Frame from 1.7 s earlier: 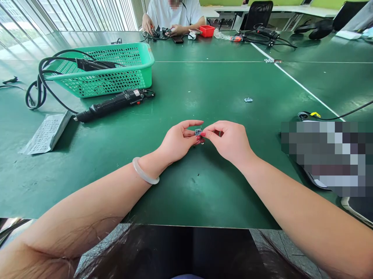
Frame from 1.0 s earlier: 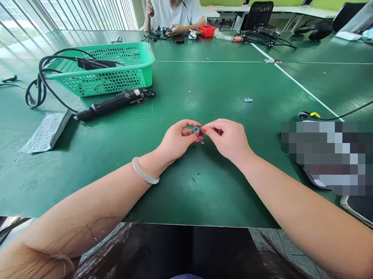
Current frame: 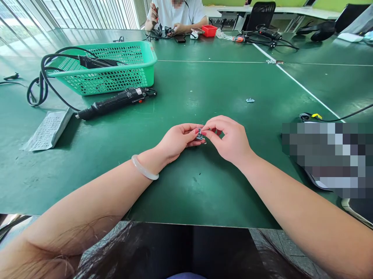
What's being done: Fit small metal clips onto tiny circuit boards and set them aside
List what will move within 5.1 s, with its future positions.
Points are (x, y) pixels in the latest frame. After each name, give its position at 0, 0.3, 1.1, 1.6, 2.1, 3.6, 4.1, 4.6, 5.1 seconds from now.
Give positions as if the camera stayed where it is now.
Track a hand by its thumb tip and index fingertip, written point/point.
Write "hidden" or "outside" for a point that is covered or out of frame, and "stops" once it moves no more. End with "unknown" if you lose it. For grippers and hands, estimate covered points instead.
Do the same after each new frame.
tiny blue circuit board: (200, 136) (201, 136) (193, 127) (193, 126) (198, 131) (195, 129) (197, 131) stops
left hand: (199, 130)/(205, 130) (200, 131)/(205, 131) (191, 125)/(193, 123) (190, 124)/(193, 122) (197, 126)/(203, 129) (194, 130)/(196, 123) (198, 130)/(199, 126) (200, 129)/(200, 128) (201, 128)/(201, 130)
right hand: (204, 131)/(202, 135) (207, 128)/(201, 135) (205, 133)/(201, 135) (199, 133)/(197, 138) (205, 125)/(199, 134) (199, 143)/(196, 147) (207, 130)/(201, 135) (208, 129)/(201, 136) (209, 128)/(202, 136)

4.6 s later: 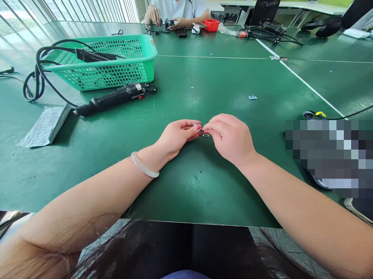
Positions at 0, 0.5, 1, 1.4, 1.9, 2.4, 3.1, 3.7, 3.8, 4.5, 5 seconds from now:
small metal clip: (206, 136) (206, 136) (206, 136) (206, 136) (206, 136) (204, 135) (204, 134) (202, 127) (201, 128) hidden hidden
left hand: (201, 126)/(202, 125) (202, 124)/(202, 127) (201, 122)/(202, 127) (200, 125)/(200, 123) (205, 133)/(203, 123) (195, 130)/(195, 122) (196, 131)/(193, 123) (197, 134)/(194, 125) (198, 135)/(196, 126) (202, 136)/(198, 127) (203, 132)/(197, 124)
right hand: (209, 126)/(202, 134) (211, 125)/(203, 133) (212, 125)/(200, 132) (206, 127)/(201, 126) (207, 129)/(203, 127) (208, 135)/(207, 137) (208, 132)/(207, 134) (207, 126)/(206, 130) (206, 127)/(204, 131) (205, 128)/(203, 132) (199, 128)/(200, 127)

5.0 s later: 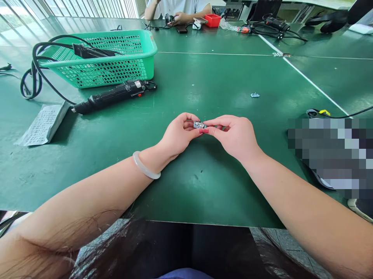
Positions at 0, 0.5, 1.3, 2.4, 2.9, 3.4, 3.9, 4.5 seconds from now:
tiny blue circuit board: (199, 125) (201, 125) (202, 124) (199, 130) (200, 132) (200, 132) (201, 128) (195, 133)
left hand: (204, 130)/(198, 123) (206, 131)/(197, 123) (200, 122)/(198, 121) (200, 135)/(196, 129) (200, 138)/(197, 132) (199, 137)/(196, 129) (205, 132)/(202, 123) (196, 128)/(202, 130)
right hand: (200, 126)/(200, 126) (201, 127)/(202, 127) (206, 128)/(203, 126) (205, 134)/(202, 131) (207, 135)/(203, 132) (207, 135)/(203, 132) (207, 133)/(204, 131) (201, 134)/(200, 131)

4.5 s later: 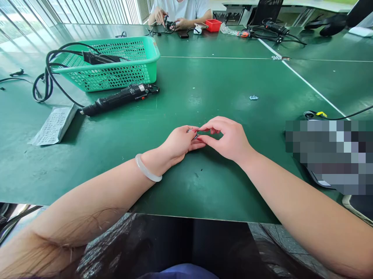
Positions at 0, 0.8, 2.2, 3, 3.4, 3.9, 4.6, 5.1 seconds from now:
tiny blue circuit board: (195, 134) hidden (94, 152) hidden hidden hidden hidden hidden
tiny blue circuit board: hidden hidden hidden hidden hidden (192, 123) (199, 129) (200, 131)
left hand: (196, 129)/(201, 131) (86, 153)/(92, 146) (94, 153)/(91, 148) (157, 132)/(160, 133) (197, 114)/(201, 117) (189, 117)/(195, 117) (199, 122)/(207, 123) (199, 131)/(207, 124)
right hand: (201, 135)/(200, 132) (217, 120)/(213, 120) (214, 123)/(210, 125) (212, 125)/(209, 127) (207, 134)/(204, 131) (203, 132)/(200, 135) (207, 128)/(202, 132) (208, 129)/(203, 134)

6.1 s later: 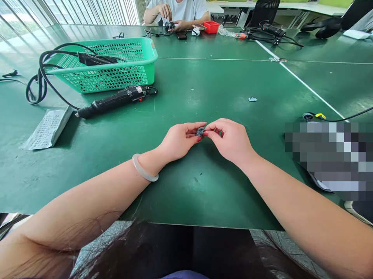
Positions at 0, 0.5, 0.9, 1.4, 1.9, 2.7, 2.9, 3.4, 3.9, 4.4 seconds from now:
tiny blue circuit board: (200, 131) (200, 130) (198, 130) (189, 122) (198, 131) (191, 124) (192, 126) (192, 128) (198, 135) (198, 141)
left hand: (202, 139)/(208, 126) (202, 136)/(207, 126) (196, 135)/(205, 126) (191, 125)/(193, 118) (196, 135)/(203, 126) (192, 127)/(195, 122) (193, 128)/(196, 122) (192, 125)/(198, 124) (199, 135)/(206, 134) (202, 140)/(207, 140)
right hand: (206, 131)/(205, 135) (205, 133)/(204, 136) (202, 133)/(202, 135) (200, 140)/(198, 142) (208, 128)/(204, 133) (202, 136)/(198, 138) (201, 134)/(200, 138) (205, 133)/(202, 138) (206, 130)/(201, 138) (203, 134)/(197, 141)

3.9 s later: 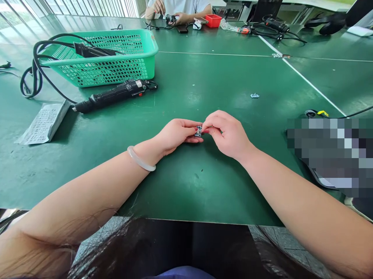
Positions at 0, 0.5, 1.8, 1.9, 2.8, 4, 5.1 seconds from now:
tiny blue circuit board: (199, 131) (199, 137) (200, 136) (200, 135) (188, 127) (191, 127) (194, 127)
left hand: (200, 131)/(208, 129) (203, 136)/(209, 136) (200, 134)/(205, 136) (200, 134)/(204, 133) (188, 124)/(185, 125) (194, 127)/(187, 126) (196, 125)/(190, 127)
right hand: (208, 126)/(202, 134) (205, 129)/(198, 137) (208, 130)/(200, 136) (208, 129)/(200, 135) (199, 135)/(197, 134) (205, 127)/(200, 127) (199, 127)/(195, 131)

